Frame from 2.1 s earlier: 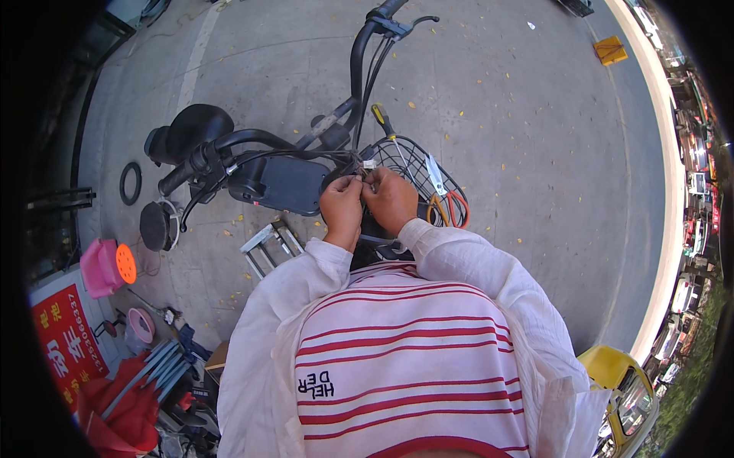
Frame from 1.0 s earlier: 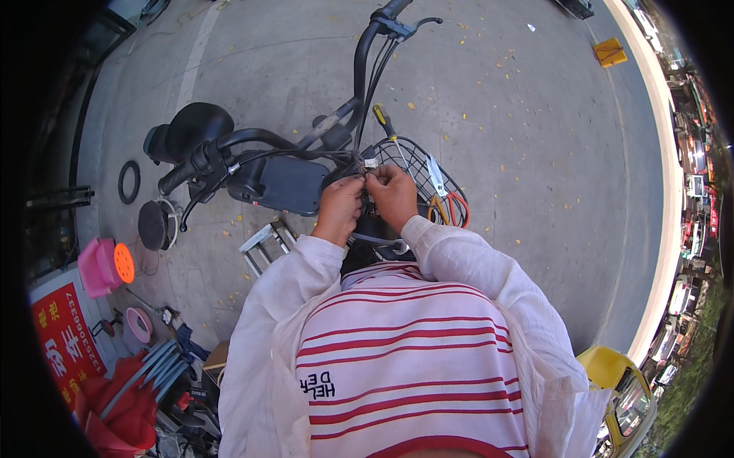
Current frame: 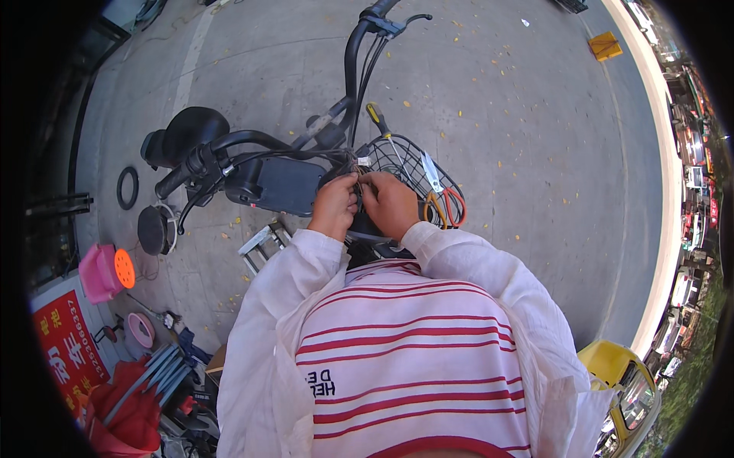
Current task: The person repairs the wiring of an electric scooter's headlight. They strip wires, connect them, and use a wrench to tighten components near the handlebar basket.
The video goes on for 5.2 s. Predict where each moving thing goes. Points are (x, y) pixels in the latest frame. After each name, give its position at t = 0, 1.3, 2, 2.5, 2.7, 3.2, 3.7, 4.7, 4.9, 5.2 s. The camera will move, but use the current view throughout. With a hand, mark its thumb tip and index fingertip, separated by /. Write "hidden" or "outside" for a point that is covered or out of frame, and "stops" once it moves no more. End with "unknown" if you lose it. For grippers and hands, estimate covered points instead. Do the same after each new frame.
left hand: (354, 173)/(354, 178) (352, 168)/(355, 172) (356, 173)/(356, 173) (352, 171)/(353, 169) (354, 172)/(356, 174) (345, 170)/(347, 172) (343, 171)/(344, 170) (346, 170)/(350, 169) (343, 182)/(345, 179) (360, 242)/(360, 235)
right hand: (365, 190)/(366, 180) (361, 185)/(365, 181) (385, 185)/(385, 181) (365, 182)/(367, 178) (360, 178)/(364, 178) (351, 178)/(357, 178) (351, 174)/(359, 175) (353, 170)/(357, 171) (371, 172)/(372, 169) (455, 195)/(447, 194)

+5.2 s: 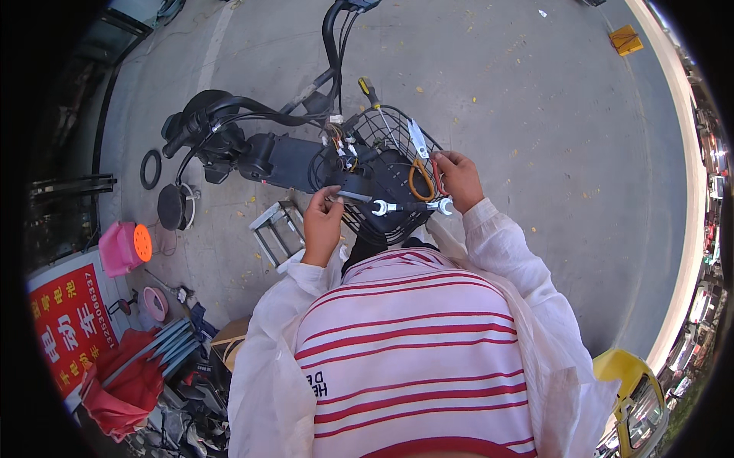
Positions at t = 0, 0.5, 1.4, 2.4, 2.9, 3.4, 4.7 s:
open-end wrench with black taped handle: (412, 207) (409, 205) (417, 219) (427, 239) (432, 224) (416, 227) (424, 237)
left hand: (340, 201)/(341, 195) (394, 232)/(391, 228) (420, 223)/(425, 208) (415, 230)/(435, 231) (429, 225)/(434, 214) (406, 224)/(425, 214) (413, 233)/(427, 229)
right hand: (437, 156)/(431, 157) (436, 214)/(435, 202) (439, 248)/(432, 245) (439, 229)/(435, 222) (441, 215)/(439, 214) (440, 210)/(439, 202) (437, 226)/(434, 224)

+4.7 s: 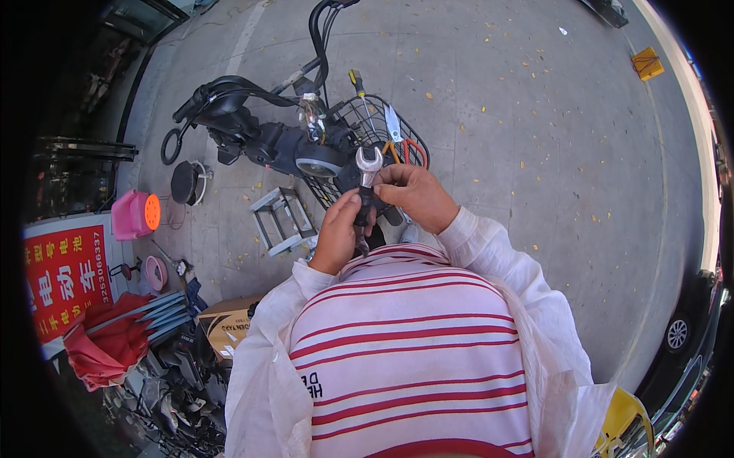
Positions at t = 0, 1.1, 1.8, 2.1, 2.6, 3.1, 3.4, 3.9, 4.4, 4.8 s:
open-end wrench with black taped handle: (365, 200) (360, 200) (380, 198) (383, 198) (380, 200) (378, 202) (377, 201) (374, 205) (376, 203) (380, 196)
left hand: (354, 195)/(373, 196) (349, 194)/(366, 182) (364, 185)/(373, 183) (369, 184)/(372, 181) (366, 187)/(369, 184) (364, 189)/(368, 185) (363, 190)/(367, 186) (363, 192)/(365, 191) (367, 193)/(369, 187) (382, 192)/(387, 181)
right hand: (377, 190)/(376, 190) (373, 184)/(367, 182) (381, 164)/(379, 175) (379, 166)/(380, 177) (378, 168)/(376, 179) (375, 171)/(374, 180) (378, 179)/(381, 178) (377, 192)/(374, 184) (378, 188)/(379, 178) (395, 179)/(392, 163)

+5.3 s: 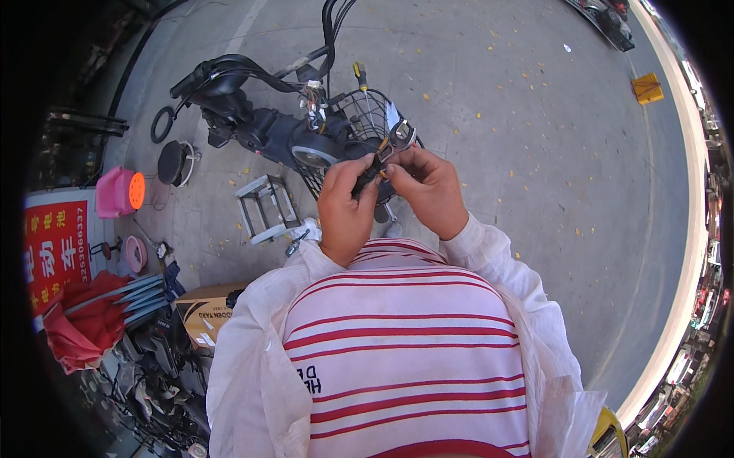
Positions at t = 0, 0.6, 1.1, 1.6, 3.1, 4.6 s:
open-end wrench with black taped handle: (369, 174) (368, 177) (370, 177) (394, 178) (456, 212) (479, 210)
left hand: (374, 180)/(368, 159) (369, 183)/(371, 164) (371, 186)/(368, 166) (394, 189)/(390, 171) (451, 216)/(459, 198) (475, 219)/(487, 203)
right hand: (391, 170)/(388, 165) (393, 173)/(390, 166) (386, 174)/(384, 169) (407, 180)/(402, 178) (479, 231)/(473, 225) (507, 228)/(495, 213)

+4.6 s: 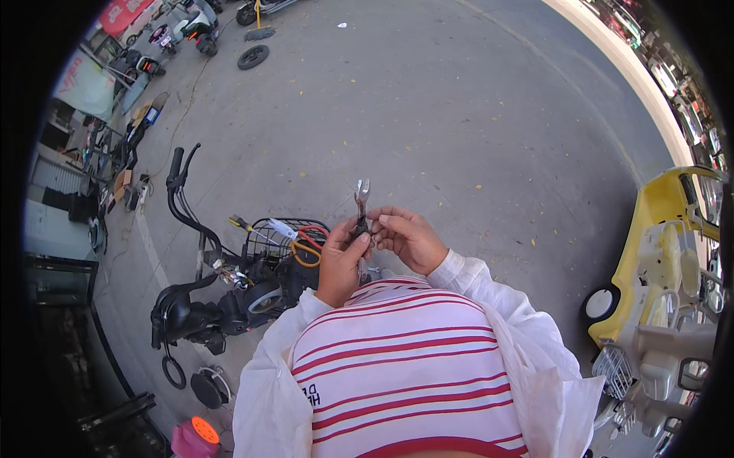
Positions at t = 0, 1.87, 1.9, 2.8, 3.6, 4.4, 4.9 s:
open-end wrench with black taped handle: (362, 227) (306, 292) (307, 292) (301, 289) hidden hidden hidden
strip of black electrical tape: (372, 232) (336, 228) (338, 228) (286, 255) (241, 265) (235, 277) (243, 263)
left hand: (365, 236)/(363, 216) (315, 295)/(301, 291) (315, 297)/(300, 292) (311, 302)/(301, 293) (238, 279)/(235, 277) stops
right hand: (386, 216)/(371, 217) (346, 225)/(345, 227) (347, 226)/(346, 228) (290, 252)/(292, 254) (243, 263)/(246, 263) (230, 277)/(236, 276) (241, 264)/(247, 261)

